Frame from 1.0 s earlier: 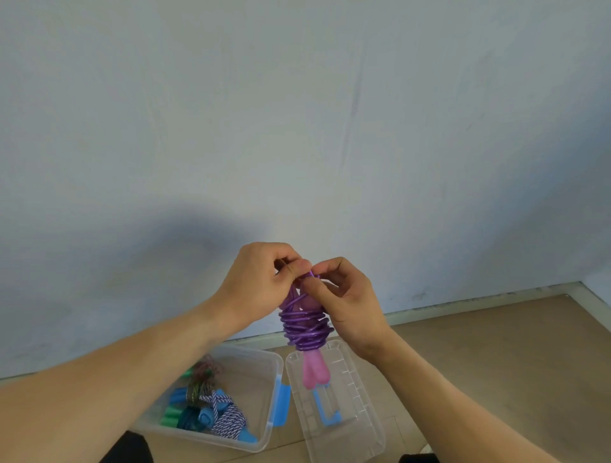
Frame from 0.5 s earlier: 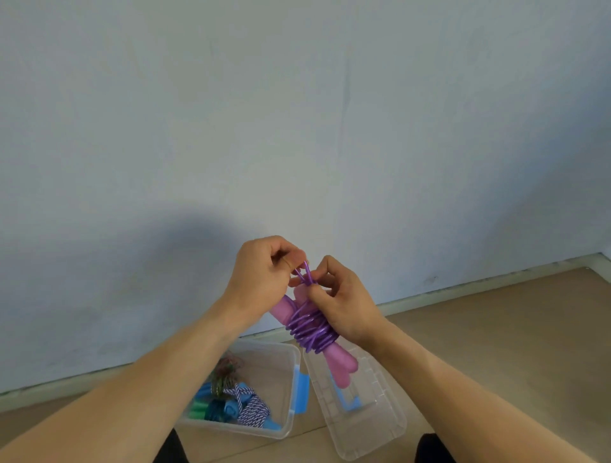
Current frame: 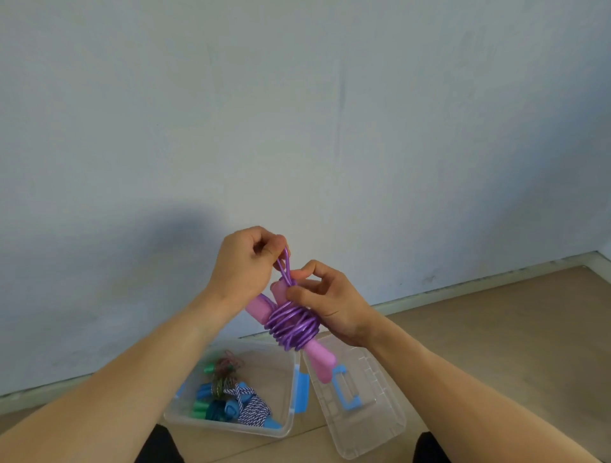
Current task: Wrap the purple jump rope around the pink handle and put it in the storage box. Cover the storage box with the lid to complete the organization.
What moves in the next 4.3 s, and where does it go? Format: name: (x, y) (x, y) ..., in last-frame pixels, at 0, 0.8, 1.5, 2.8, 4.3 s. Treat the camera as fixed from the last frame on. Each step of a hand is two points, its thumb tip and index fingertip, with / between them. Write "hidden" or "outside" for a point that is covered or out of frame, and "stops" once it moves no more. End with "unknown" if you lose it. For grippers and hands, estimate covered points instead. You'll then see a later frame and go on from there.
purple jump rope with pink handles: (291, 324) (252, 366) (269, 369) stops
clear lid with blue handle: (355, 396) (355, 396) (355, 396) (375, 353) (268, 371)
clear storage box with blue latches: (239, 389) (239, 389) (238, 386) (262, 378) (269, 379)
left hand: (280, 239)/(285, 252) (201, 388)/(197, 378) (214, 409)/(199, 380) (216, 364)/(216, 360) (217, 392)/(207, 404)
right hand: (287, 291)/(291, 284) (254, 355)/(256, 344) (313, 344)/(310, 343) (356, 299)/(357, 298) (313, 373)/(325, 371)

